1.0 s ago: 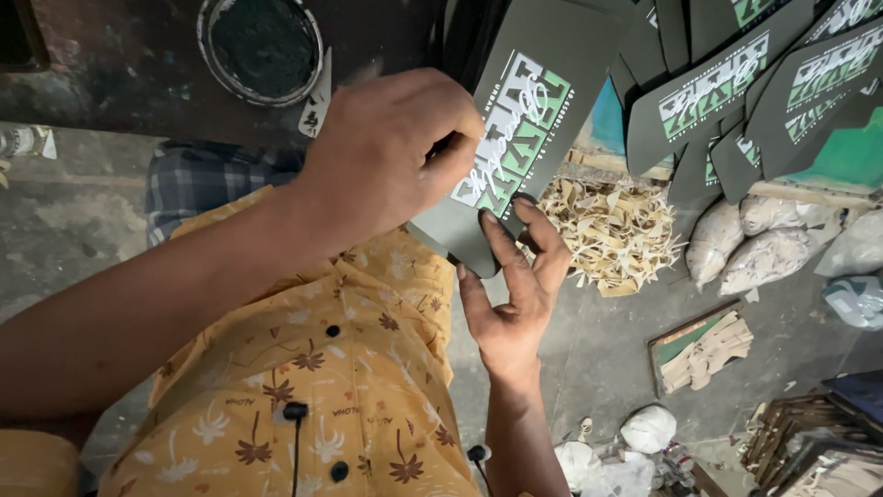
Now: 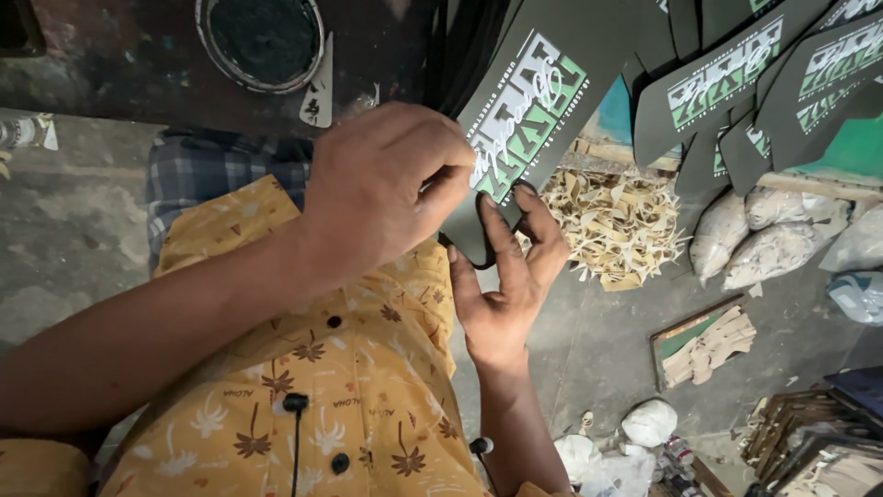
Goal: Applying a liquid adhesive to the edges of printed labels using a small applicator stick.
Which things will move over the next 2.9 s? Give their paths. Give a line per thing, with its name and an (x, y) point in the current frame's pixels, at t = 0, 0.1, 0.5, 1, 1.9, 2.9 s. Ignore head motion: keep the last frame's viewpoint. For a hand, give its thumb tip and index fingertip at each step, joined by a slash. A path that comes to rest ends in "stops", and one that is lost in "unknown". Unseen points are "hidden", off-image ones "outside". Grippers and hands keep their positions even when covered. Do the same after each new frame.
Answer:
small thin applicator stick: (476, 160) (476, 162) (474, 164) (238, 31) hidden hidden
left hand: (469, 162)/(458, 162) (468, 166)/(455, 164) (466, 164)/(455, 164) (231, 35)/(221, 35) (251, 49)/(242, 46) (340, 138)/(329, 132)
right hand: (449, 253)/(483, 205) (450, 254)/(484, 205) (451, 253)/(483, 205) (455, 258)/(486, 212) (455, 267)/(481, 223) (481, 289)/(520, 245)

